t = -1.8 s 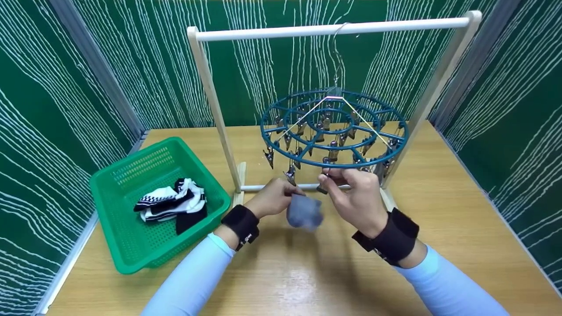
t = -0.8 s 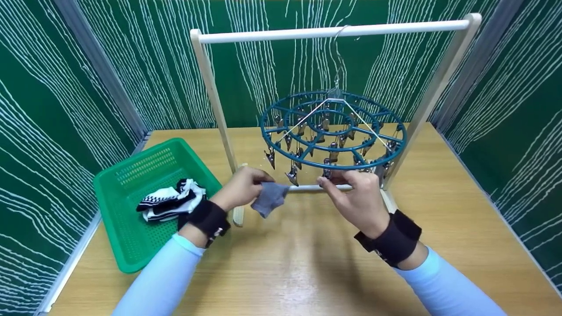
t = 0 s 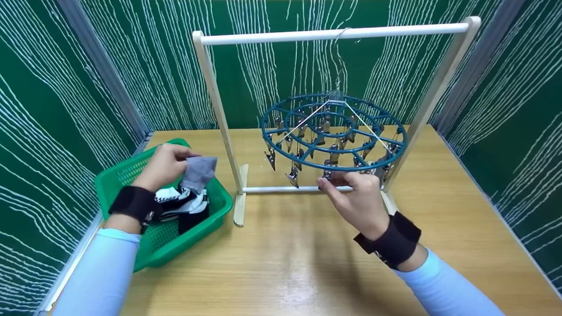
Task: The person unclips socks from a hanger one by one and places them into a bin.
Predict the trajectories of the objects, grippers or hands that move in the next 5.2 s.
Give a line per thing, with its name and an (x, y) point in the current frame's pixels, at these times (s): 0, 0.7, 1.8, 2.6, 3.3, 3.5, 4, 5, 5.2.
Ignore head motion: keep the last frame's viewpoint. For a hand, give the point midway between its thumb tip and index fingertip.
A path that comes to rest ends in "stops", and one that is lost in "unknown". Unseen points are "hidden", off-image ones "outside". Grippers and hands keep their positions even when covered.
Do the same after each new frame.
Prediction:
grey sock: (199, 172) (171, 177) hidden (174, 188) stops
left hand: (203, 158) (177, 163) (207, 169) (276, 146) (324, 158) (325, 156) (319, 154) (301, 147) (296, 145)
right hand: (332, 178) (335, 180) (333, 181) (333, 181) (333, 180) (332, 180) (334, 181) (391, 156) (389, 159)

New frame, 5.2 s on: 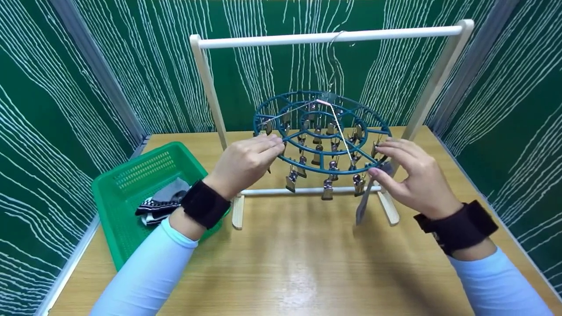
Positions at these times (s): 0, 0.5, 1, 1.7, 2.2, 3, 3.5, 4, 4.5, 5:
round teal clip hanger: (322, 133) (323, 133) (328, 131) (334, 133) stops
left hand: (293, 147) (286, 143) (307, 154) (311, 158) (296, 151) (287, 149) (285, 148) (282, 149) (283, 173) (306, 204)
right hand: (385, 160) (380, 164) (366, 169) (344, 173) (349, 163) (340, 187) (329, 183) stops

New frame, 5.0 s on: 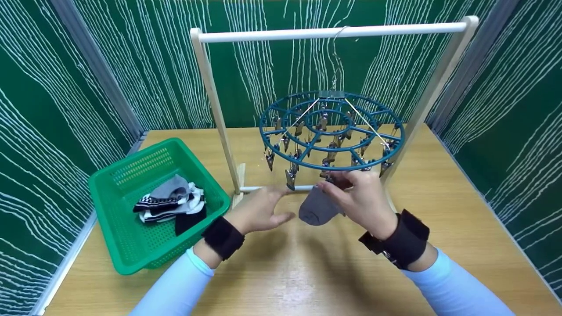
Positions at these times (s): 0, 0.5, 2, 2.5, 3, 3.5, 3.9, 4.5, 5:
grey sock: (319, 205) (321, 209) (309, 218) (296, 215) (283, 204) (246, 178) (198, 164) (168, 172) (176, 178)
left hand: (306, 201) (331, 212) (319, 206) (306, 203) (293, 192) (253, 165) (204, 150) (177, 153) (183, 173)

